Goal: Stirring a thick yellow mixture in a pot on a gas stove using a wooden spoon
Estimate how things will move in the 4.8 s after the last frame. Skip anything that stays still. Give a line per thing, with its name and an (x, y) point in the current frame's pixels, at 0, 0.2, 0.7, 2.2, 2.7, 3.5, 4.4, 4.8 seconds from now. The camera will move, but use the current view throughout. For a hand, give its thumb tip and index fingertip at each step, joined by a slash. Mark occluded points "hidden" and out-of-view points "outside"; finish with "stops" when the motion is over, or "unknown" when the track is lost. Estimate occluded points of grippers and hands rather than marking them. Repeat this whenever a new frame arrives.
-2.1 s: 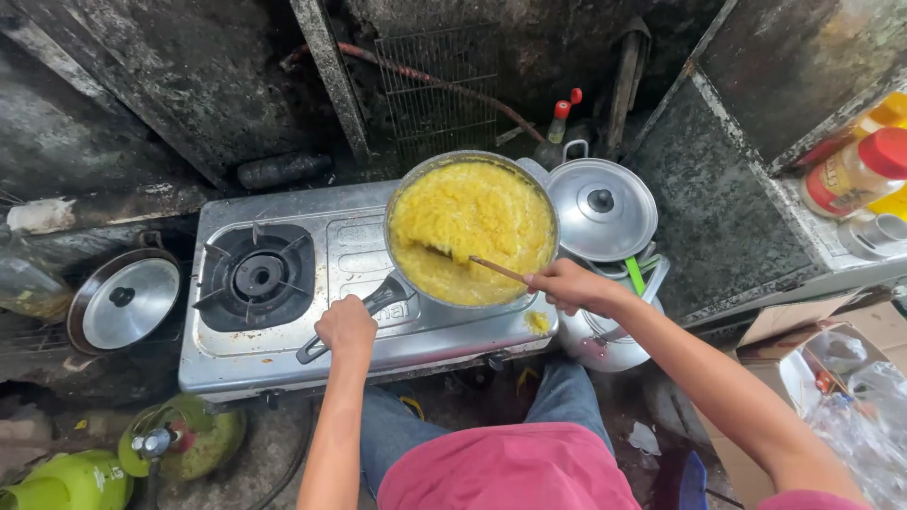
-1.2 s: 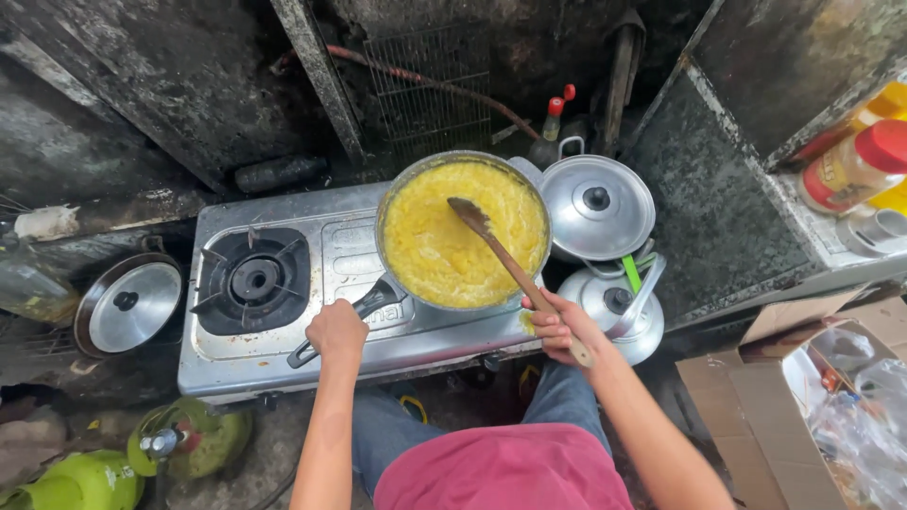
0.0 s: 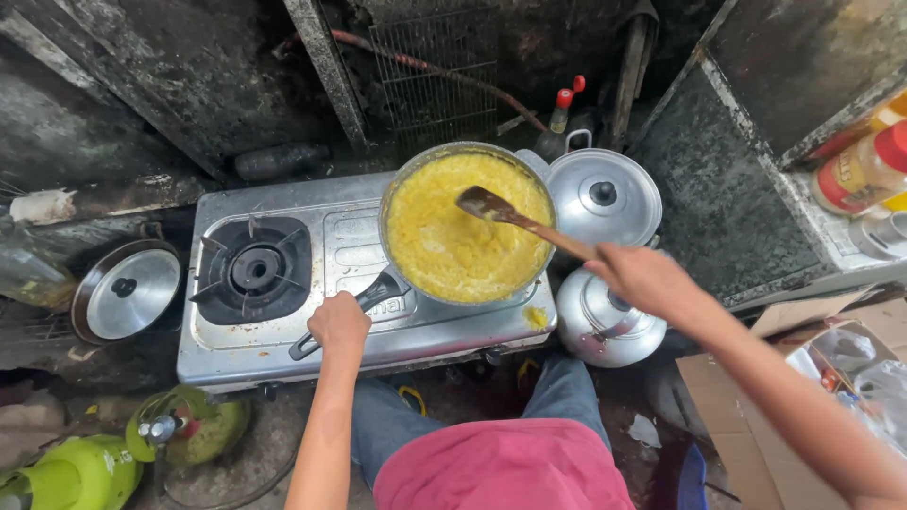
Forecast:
wooden spoon: (546, 234) (595, 216) (535, 171) (509, 209) (566, 169) (537, 255) (586, 213) (593, 225)
right hand: (593, 265)/(601, 259) (643, 256)/(648, 234) (545, 174)/(546, 168) (522, 211)/(525, 202) (598, 160)/(586, 151) (550, 266)/(557, 265) (613, 216)/(609, 203) (600, 231)/(615, 223)

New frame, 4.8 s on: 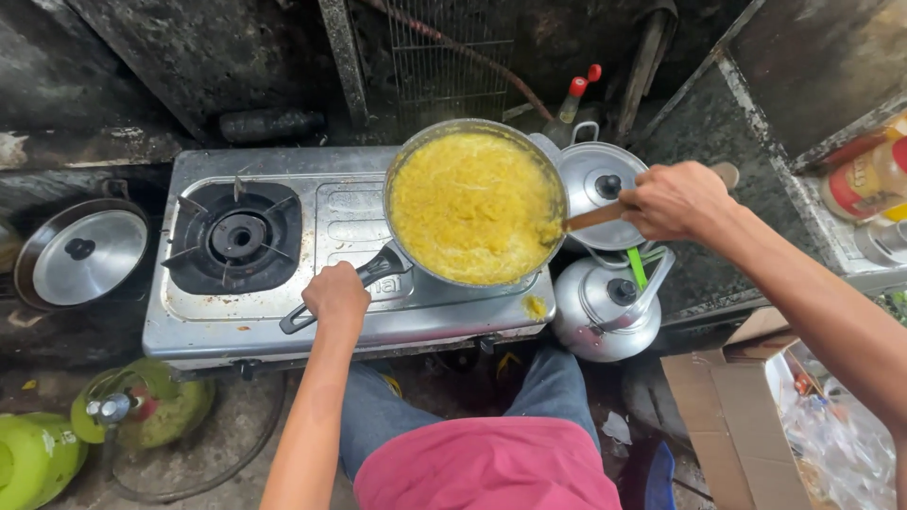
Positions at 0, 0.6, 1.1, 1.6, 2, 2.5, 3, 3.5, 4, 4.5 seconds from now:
wooden spoon: (616, 211) (523, 242) (544, 236) (614, 207) (579, 256) (523, 257) (524, 253) (528, 237) (567, 226) (572, 251)
right hand: (624, 217)/(639, 210) (540, 248)/(546, 248) (569, 234)/(565, 260) (632, 217)/(637, 200) (584, 261)/(600, 261) (528, 288)/(532, 248) (554, 270)/(555, 259) (564, 257)/(559, 253) (608, 250)/(604, 238) (591, 263)/(591, 252)

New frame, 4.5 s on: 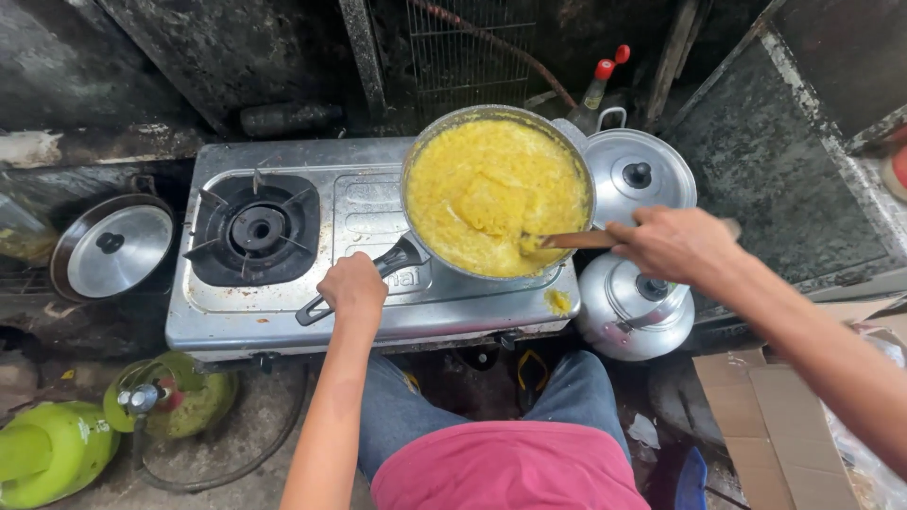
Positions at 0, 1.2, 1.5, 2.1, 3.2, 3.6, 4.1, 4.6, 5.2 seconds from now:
wooden spoon: (598, 239) (609, 210) (651, 232) (528, 233) (673, 222) (620, 169) (557, 167) (638, 191) (593, 184)
right hand: (619, 252)/(619, 240) (671, 224)/(653, 217) (683, 239)/(676, 223) (547, 242)/(547, 239) (690, 230)/(730, 240) (630, 180)/(635, 174) (583, 172)/(589, 159) (677, 198)/(672, 167) (608, 194)/(616, 189)

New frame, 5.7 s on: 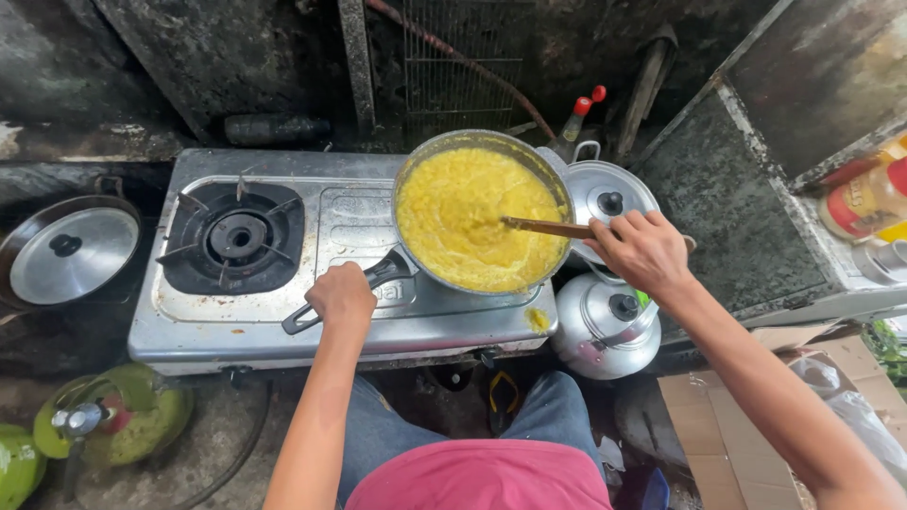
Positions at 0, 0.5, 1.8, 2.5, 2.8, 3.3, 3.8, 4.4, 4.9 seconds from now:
wooden spoon: (574, 231) (636, 213) (590, 249) (592, 219) (547, 231) (605, 235) (627, 222) (538, 259) (529, 243)
right hand: (592, 235)/(595, 223) (647, 219)/(672, 214) (625, 260)/(640, 246) (604, 234)/(619, 230) (556, 244)/(568, 238) (635, 248)/(655, 246) (633, 228)/(682, 230) (544, 260)/(573, 273) (567, 244)/(580, 274)

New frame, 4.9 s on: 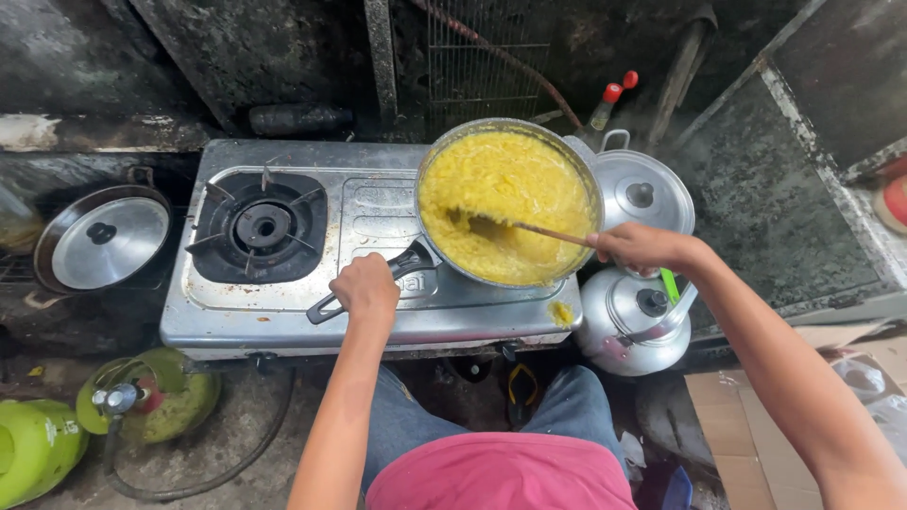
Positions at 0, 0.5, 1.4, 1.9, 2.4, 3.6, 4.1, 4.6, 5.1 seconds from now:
wooden spoon: (553, 234) (598, 234) (616, 263) (545, 239) (591, 225) (538, 242) (559, 224) (632, 246) (623, 237)
right hand: (593, 236)/(605, 267) (628, 232)/(630, 267) (626, 275)/(651, 269) (558, 246)/(570, 250) (609, 227)/(614, 256) (554, 257)/(572, 266) (586, 228)/(589, 256) (656, 252)/(690, 267) (638, 243)/(653, 233)

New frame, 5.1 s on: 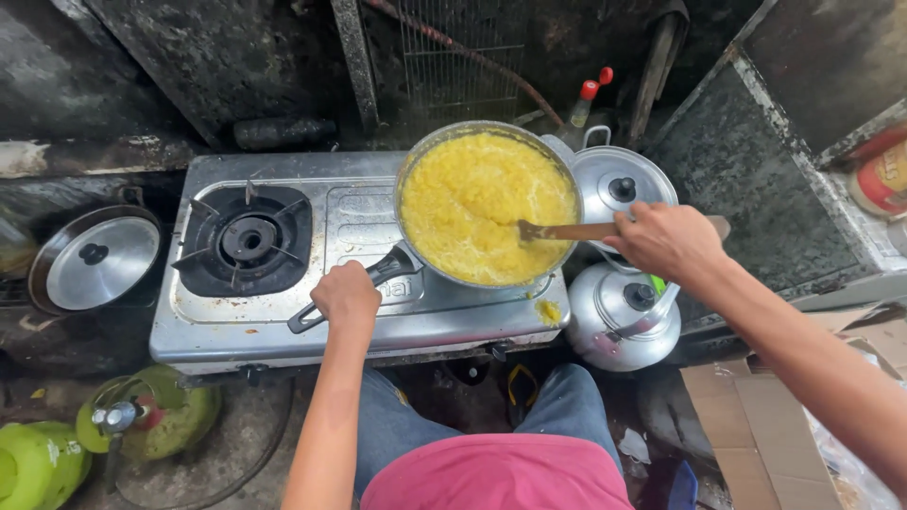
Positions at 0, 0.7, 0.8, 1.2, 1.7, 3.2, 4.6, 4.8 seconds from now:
wooden spoon: (598, 231) (524, 223) (533, 218) (588, 214) (645, 202) (626, 177) (621, 198) (586, 242)
right hand: (613, 236)/(628, 226) (548, 228)/(564, 249) (554, 223)/(566, 250) (607, 218)/(612, 249) (664, 212)/(690, 208) (633, 178)/(662, 171) (615, 212)/(645, 194) (592, 257)/(607, 237)

